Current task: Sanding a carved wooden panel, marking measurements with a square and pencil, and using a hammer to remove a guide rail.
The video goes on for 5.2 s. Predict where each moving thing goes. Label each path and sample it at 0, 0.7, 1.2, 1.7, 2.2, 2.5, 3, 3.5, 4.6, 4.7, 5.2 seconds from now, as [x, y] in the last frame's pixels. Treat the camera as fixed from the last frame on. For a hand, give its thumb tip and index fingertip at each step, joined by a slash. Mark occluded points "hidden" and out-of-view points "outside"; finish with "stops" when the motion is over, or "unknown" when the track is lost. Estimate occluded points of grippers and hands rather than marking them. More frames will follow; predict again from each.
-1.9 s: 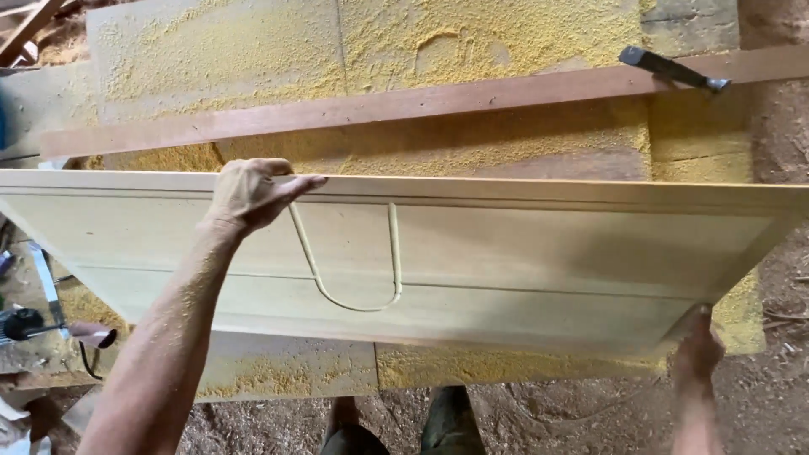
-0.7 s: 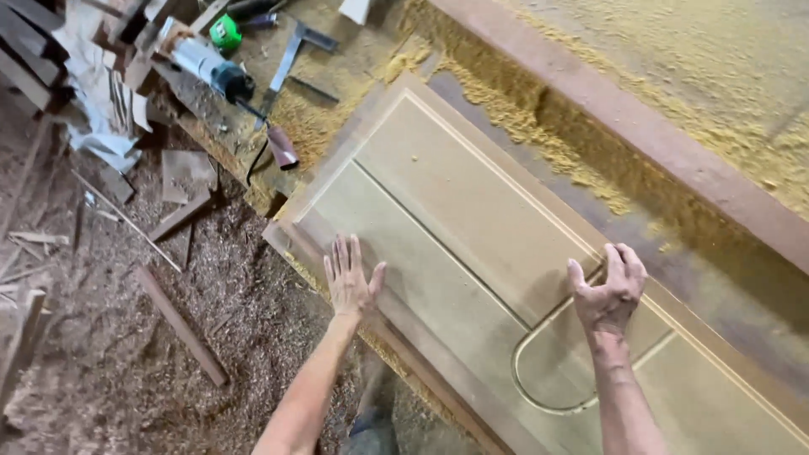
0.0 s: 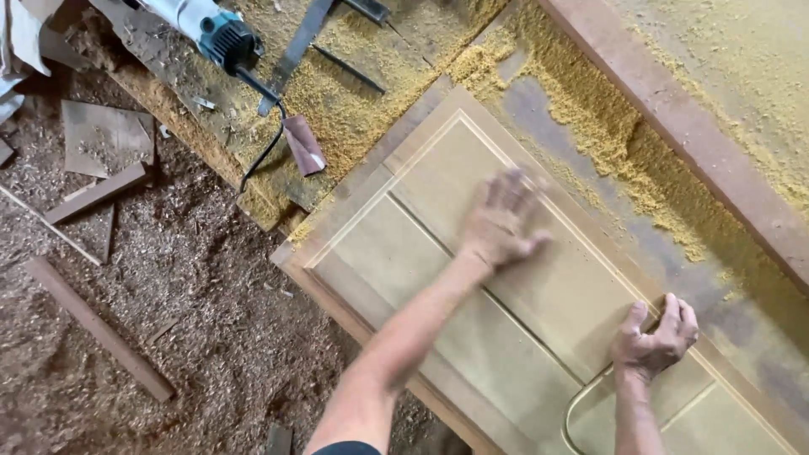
metal try square: [307, 35] [307, 35] [358, 9] outside [505, 434] outside [446, 285] [441, 197] [447, 196] [448, 195] [443, 199]
black pencil: [348, 68] [348, 68] [345, 77] [444, 260] [525, 344] [581, 424] [654, 362] [554, 147] [536, 126] [539, 122] [515, 129]
left hand: [547, 245]/[537, 194] [311, 207]/[315, 201] outside outside outside outside [434, 326]/[438, 289] [430, 216]/[432, 188] [456, 186]/[449, 182] stops
right hand: [642, 307]/[667, 297] [491, 218]/[500, 201] [351, 80]/[356, 80] [443, 283]/[436, 268] [547, 363]/[526, 360] outside/[579, 446] [676, 369]/[653, 351] [527, 148]/[533, 138] [499, 136]/[503, 128] [504, 128]/[504, 126] [483, 147]/[483, 140]

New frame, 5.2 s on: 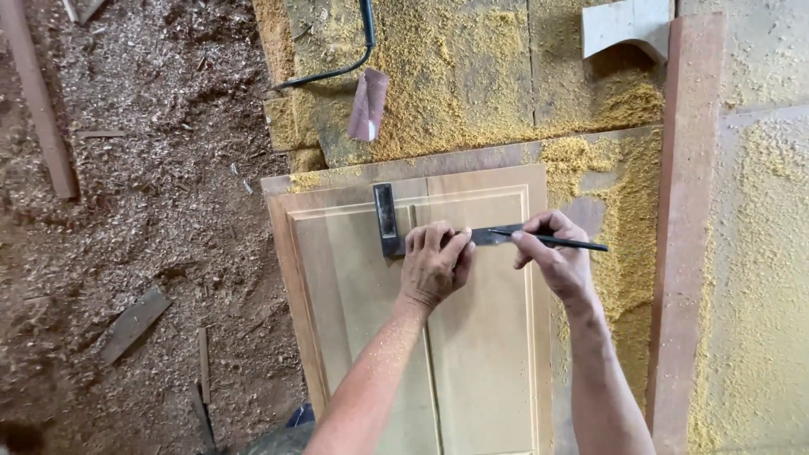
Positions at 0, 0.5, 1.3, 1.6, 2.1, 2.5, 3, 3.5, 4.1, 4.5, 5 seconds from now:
metal try square: [449, 240] [450, 237] [449, 238] [448, 237] [447, 238] [446, 238] [459, 240] [410, 260] outside outside outside
black pencil: [554, 240] [547, 231] [549, 231] [549, 231] [548, 231] [549, 231] [613, 382] outside outside outside outside
left hand: [470, 244]/[467, 234] [471, 244]/[468, 233] [470, 244]/[468, 233] [471, 244]/[468, 232] [469, 243]/[467, 232] [469, 244]/[467, 231] [470, 247]/[470, 230] [371, 226]/[370, 202] outside outside outside
right hand: [517, 235]/[521, 228] [498, 230]/[504, 221] [500, 229]/[505, 223] [501, 228]/[505, 222] [502, 228]/[505, 223] [502, 226]/[504, 220] [615, 336]/[605, 326] outside outside outside outside

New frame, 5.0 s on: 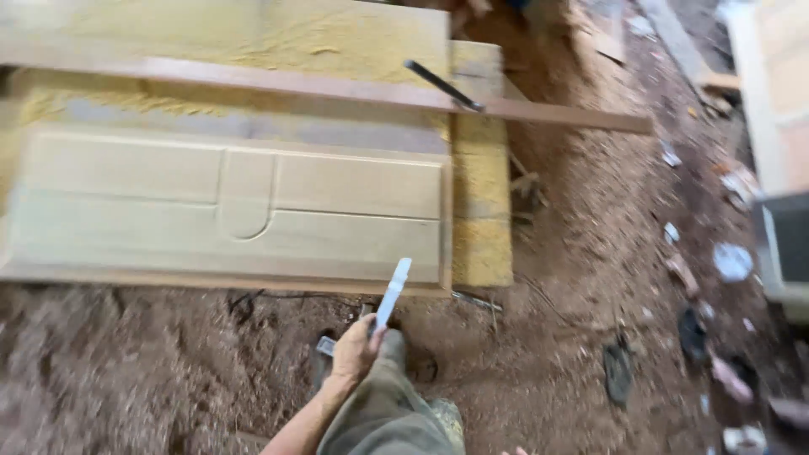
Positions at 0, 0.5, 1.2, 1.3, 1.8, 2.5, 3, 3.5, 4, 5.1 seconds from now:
metal try square: [384, 310] [471, 293] [468, 234] [462, 223] [423, 200] [427, 202] stops
black pencil: [462, 331] [518, 258] [496, 168] [490, 168] [432, 140] [435, 143] [436, 142] [444, 132] [430, 125] [439, 125]
left hand: [381, 328]/[377, 316] [472, 316]/[464, 300] [474, 240]/[463, 242] [466, 228]/[455, 230] [429, 210]/[419, 208] [432, 204]/[423, 209] [429, 201]/[424, 206] [429, 201]/[424, 207] [429, 203]/[424, 207] [437, 195]/[431, 187]
right hand: [507, 410]/[492, 405] [509, 269]/[502, 257] [481, 182]/[479, 179] [469, 174]/[467, 171] [424, 154]/[422, 149] [430, 158]/[427, 154] [430, 158]/[428, 155] [431, 132]/[430, 143] [428, 139]/[421, 140] [429, 143]/[428, 146]

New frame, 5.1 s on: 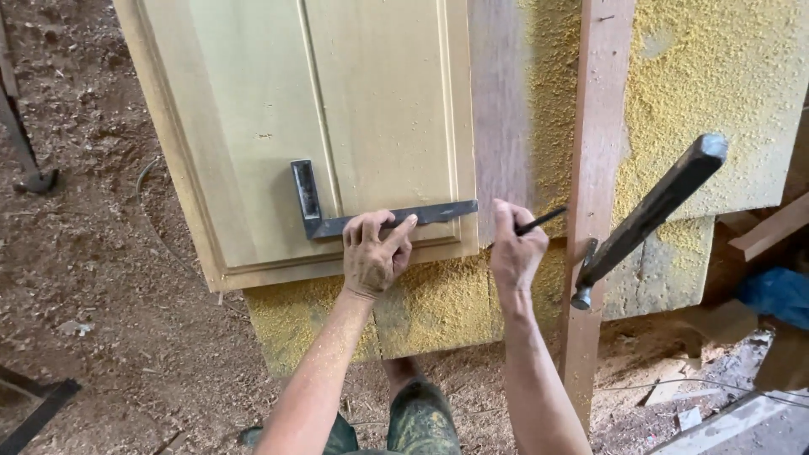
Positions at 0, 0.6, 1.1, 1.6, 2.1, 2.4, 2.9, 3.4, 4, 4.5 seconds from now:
metal try square: [382, 220] [382, 219] [382, 220] [377, 221] [384, 219] [371, 228] [526, 284] [629, 190] [629, 176] [629, 176]
black pencil: [537, 222] [479, 201] [478, 202] [479, 200] [606, 341] hidden hidden hidden hidden [611, 219]
claw hammer with dark handle: [647, 217] [647, 217] [647, 217] [647, 217] [647, 217] [649, 208] [758, 272] [775, 293] [714, 275] [630, 224]
long reddish wooden guide rail: [594, 171] [594, 171] [594, 171] [594, 171] [594, 171] [594, 171] [594, 171] [619, 150] [605, 108] [573, 124]
left hand: [402, 231]/[413, 219] [406, 234]/[412, 218] [411, 236]/[411, 218] [411, 236]/[411, 218] [392, 228]/[386, 209] [321, 204]/[297, 182] [540, 217]/[546, 191] [687, 138]/[712, 114] [626, 270]/[610, 224] [633, 211]/[615, 176]
right hand: [497, 207]/[492, 204] [423, 206]/[427, 196] [421, 203]/[429, 196] [424, 203]/[429, 195] [569, 296]/[561, 294] [584, 258]/[596, 258] [706, 291]/[680, 284] [693, 320]/[698, 324] [652, 303]/[655, 307] [660, 263]/[668, 238]

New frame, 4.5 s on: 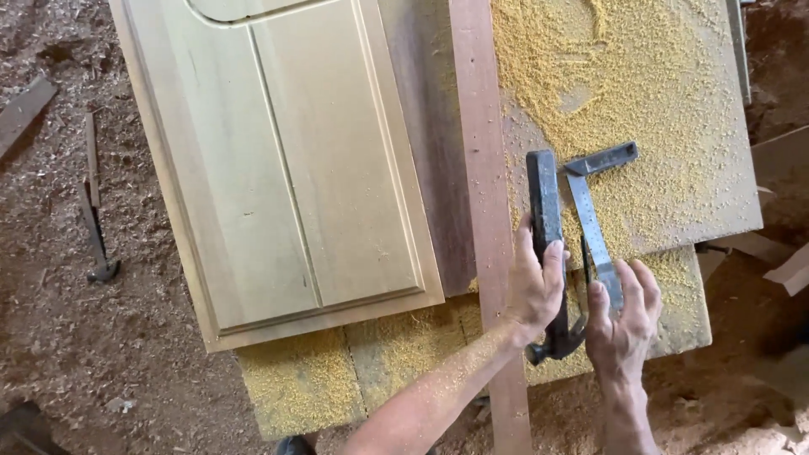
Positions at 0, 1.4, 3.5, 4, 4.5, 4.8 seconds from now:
claw hammer with dark handle: [549, 253] [543, 275] [439, 262] [414, 133] outside outside
long reddish wooden guide rail: [487, 171] [487, 171] [487, 171] [489, 56] [455, 43] [464, 70]
right hand: [596, 289]/[612, 265] [517, 282]/[524, 279] [445, 270]/[469, 289] unknown

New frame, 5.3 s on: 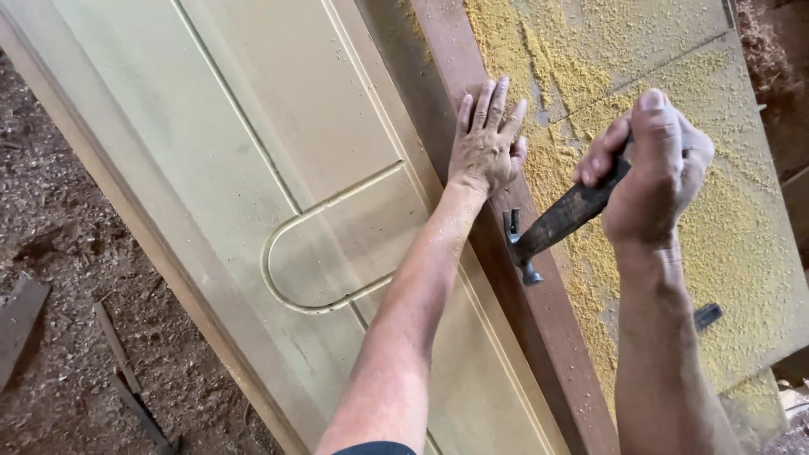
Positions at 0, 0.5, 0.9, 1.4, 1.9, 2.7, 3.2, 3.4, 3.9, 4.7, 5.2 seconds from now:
claw hammer with dark handle: [575, 209] [566, 322] [619, 304] [612, 268] [593, 178] outside outside outside [651, 331] outside outside
left hand: [520, 143]/[526, 99] [514, 148]/[521, 110] [514, 141]/[519, 104] [509, 233]/[530, 229] [495, 36]/[514, 5] outside outside outside [500, 193]/[521, 187] [611, 394]/[644, 384] [623, 383]/[639, 353]
right hand: [643, 116]/[615, 153] [626, 397]/[594, 397] [723, 366]/[677, 357] [743, 313]/[692, 309] [722, 114]/[678, 145] outside outside outside outside outside outside

